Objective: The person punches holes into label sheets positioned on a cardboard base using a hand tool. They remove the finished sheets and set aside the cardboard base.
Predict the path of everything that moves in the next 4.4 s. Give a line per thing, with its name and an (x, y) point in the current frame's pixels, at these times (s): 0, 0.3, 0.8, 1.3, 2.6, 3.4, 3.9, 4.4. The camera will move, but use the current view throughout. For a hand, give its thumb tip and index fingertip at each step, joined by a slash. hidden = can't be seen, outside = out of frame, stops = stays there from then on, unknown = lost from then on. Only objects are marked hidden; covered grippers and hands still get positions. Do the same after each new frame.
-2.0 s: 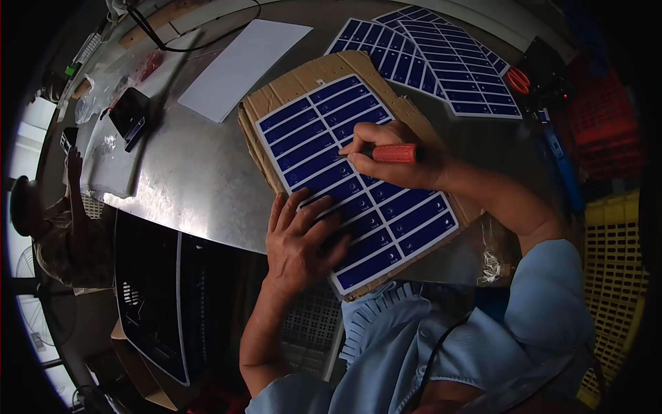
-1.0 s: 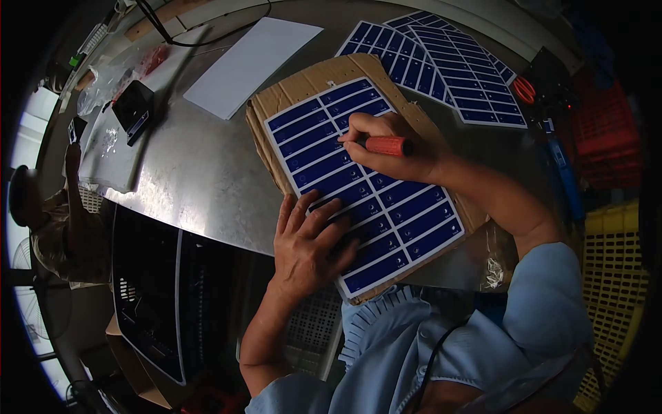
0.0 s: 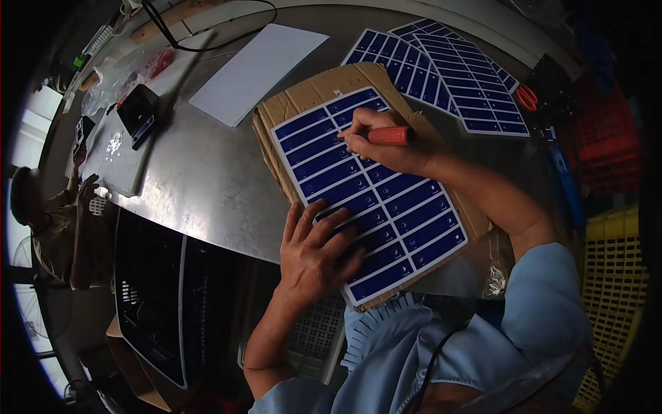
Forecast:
red-handled punch tool: (383, 136) (365, 134) (375, 120) (351, 107) (383, 112) (437, 276) (417, 287) (433, 261)
blue label sheet: (369, 188) (370, 187) (370, 189) (369, 185) (371, 193) (382, 180) stops
left hand: (356, 250)/(351, 231) (356, 250)/(352, 231) (356, 250)/(351, 232) (356, 250)/(352, 232) (347, 249)/(349, 228) (361, 227)/(355, 199) stops
right hand: (348, 139)/(356, 139) (337, 139)/(347, 137) (340, 124)/(348, 126) (329, 123)/(337, 121) (340, 121)/(347, 122) (395, 283)/(400, 271) (388, 279)/(387, 275) (391, 272)/(393, 261)

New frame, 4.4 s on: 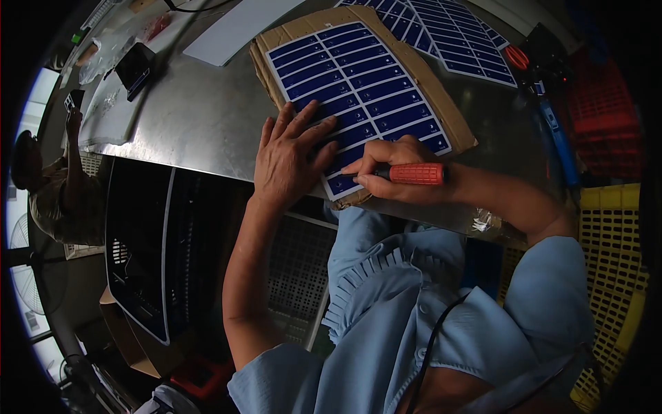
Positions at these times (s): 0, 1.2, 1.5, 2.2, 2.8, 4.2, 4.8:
red-handled punch tool: (408, 174) (388, 145) (375, 158) (378, 134) (361, 128) (347, 97) (336, 119)
left hand: (332, 146)/(330, 120) (313, 140)/(327, 118) (312, 142)/(327, 117) (320, 183)/(322, 164) (321, 184)/(324, 166) (329, 177)/(328, 147) (330, 177)/(330, 146)
right hand: (363, 183)/(366, 172) (346, 153)/(348, 144) (337, 157)/(342, 148) (332, 139)/(339, 129) (324, 136)/(332, 129) (311, 103)/(318, 99) (309, 110)/(318, 103)

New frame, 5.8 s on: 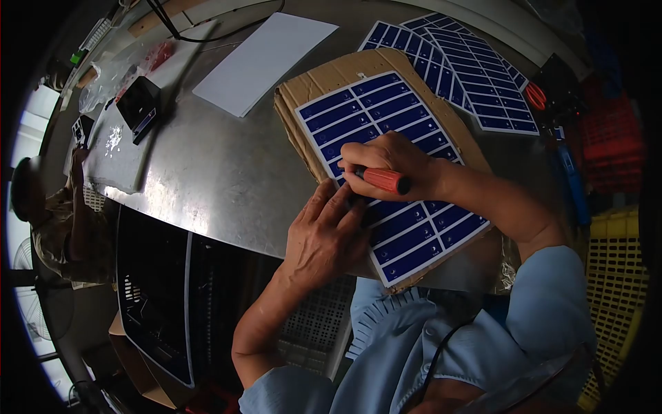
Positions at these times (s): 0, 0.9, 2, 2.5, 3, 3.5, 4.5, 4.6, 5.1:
red-handled punch tool: (382, 179) (370, 151) (374, 108) (341, 115) (358, 98) (355, 97) (500, 171) (498, 187) (513, 183)
blue label sheet: (390, 169) (389, 169) (391, 166) (390, 163) (391, 163) (388, 160) (396, 171) (401, 170) (405, 177)
left hand: (360, 230)/(361, 203) (359, 232)/(362, 201) (360, 233)/(361, 200) (360, 232)/(361, 200) (361, 234)/(360, 201) (360, 233)/(359, 200) (365, 238)/(365, 205) (392, 273)/(393, 227) (400, 282)/(400, 252)
right hand: (350, 176)/(360, 170) (339, 153)/(349, 150) (332, 117)/(339, 120) (316, 123)/(325, 119) (318, 103)/(327, 108) (315, 106)/(325, 109) (471, 163)/(469, 145) (470, 181)/(467, 154) (490, 178)/(478, 164)

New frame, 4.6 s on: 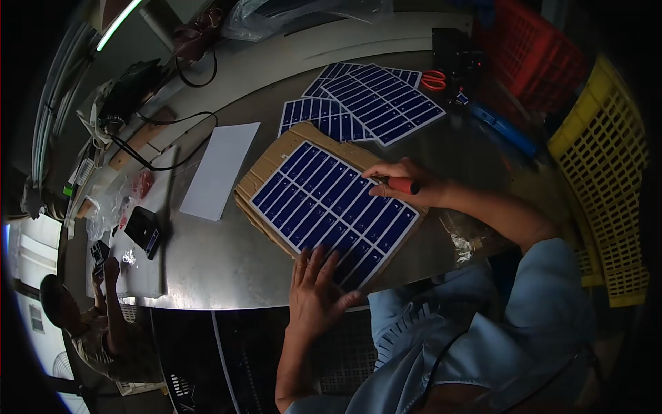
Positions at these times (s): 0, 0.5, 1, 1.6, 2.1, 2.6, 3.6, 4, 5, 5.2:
red-handled punch tool: (399, 184) (413, 172) (416, 172) (427, 150) (389, 135) (444, 59) (431, 208) (434, 211) stops
blue label sheet: (334, 212) (332, 214) (332, 210) (305, 198) (339, 204) (393, 114) (395, 100) stops
blue label sheet with white back: (219, 170) (219, 170) (219, 170) (219, 170) (219, 170) (219, 170) (219, 170) (215, 165) (245, 230) (246, 228)
left hand: (352, 287)/(334, 254) (359, 292)/(347, 270) (366, 289)/(353, 258) (312, 275)/(303, 267) (360, 275)/(345, 249) (365, 280)/(344, 260) (229, 223)/(202, 198) (221, 214)/(215, 205) (222, 292)/(215, 280) (224, 293)/(215, 279)
right hand: (369, 195)/(364, 176) (384, 183)/(377, 177) (385, 180)/(377, 176) (394, 152)/(383, 155) (366, 165)/(370, 167) (417, 76)/(414, 81) (409, 204)/(396, 194) (408, 205)/(397, 195) (403, 209)/(390, 204) (403, 210)/(390, 204)

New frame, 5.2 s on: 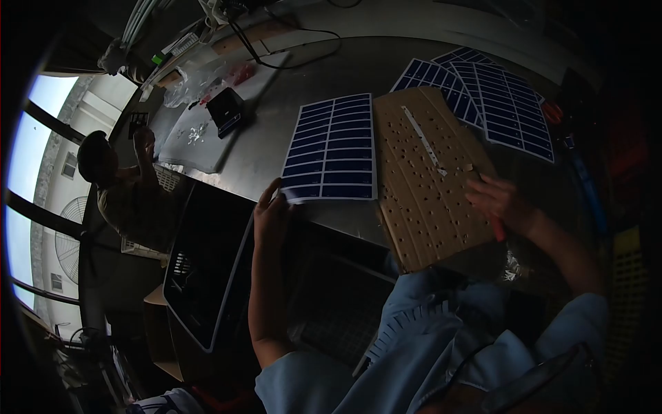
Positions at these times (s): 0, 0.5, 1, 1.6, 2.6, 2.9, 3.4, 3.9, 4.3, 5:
red-handled punch tool: (498, 227) (481, 235) (501, 225) (500, 228) (490, 228) (495, 208) (489, 222) (473, 227) (484, 212) (470, 206)
blue label sheet with white back: (330, 148) (405, 159) (413, 169) (422, 186) (398, 179) (393, 182) (388, 184) (389, 183) (385, 184) (383, 181)
brown cardboard base: (433, 175) (433, 175) (433, 175) (433, 175) (397, 186) (393, 190) (387, 190) stops
left hand: (279, 195)/(276, 180) (363, 226)/(355, 201) (373, 241)/(365, 213) (388, 289)/(400, 245) (382, 261)/(385, 239) (419, 267)/(428, 228) (424, 268)/(431, 225) stops
right hand: (477, 208)/(469, 196) (467, 213)/(462, 207) (487, 204)/(481, 193) (486, 211)/(481, 197) (459, 221)/(453, 197) (458, 222)/(454, 214) (456, 228)/(456, 220) (449, 224)/(455, 222) (452, 210)/(454, 208) (444, 210)/(450, 208)

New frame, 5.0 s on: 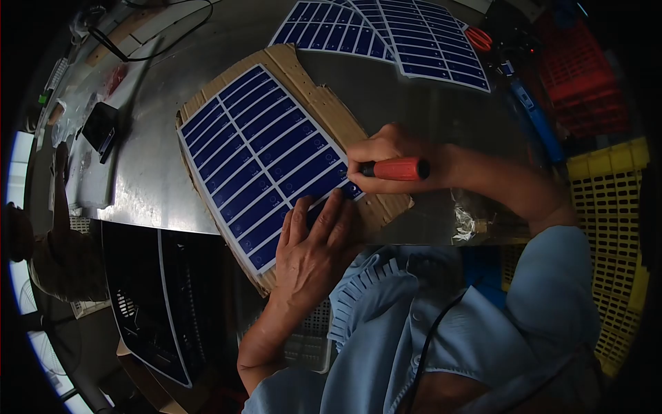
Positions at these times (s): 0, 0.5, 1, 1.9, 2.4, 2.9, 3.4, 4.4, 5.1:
red-handled punch tool: (395, 169) (387, 153) (389, 136) (361, 112) (344, 122) (365, 115) (356, 110) (349, 107) (346, 92)
brown cardboard base: (283, 166) (283, 166) (283, 166) (283, 166) (283, 166) (281, 161) (281, 166) hidden (270, 157)
right hand: (359, 182)/(366, 177) (348, 166)/(354, 162) (341, 150)/(345, 147) (326, 143)/(332, 140) (318, 145)/(325, 142) (319, 131)/(327, 129) (313, 131)/(322, 128) (304, 117)/(314, 115) (296, 105)/(303, 107)

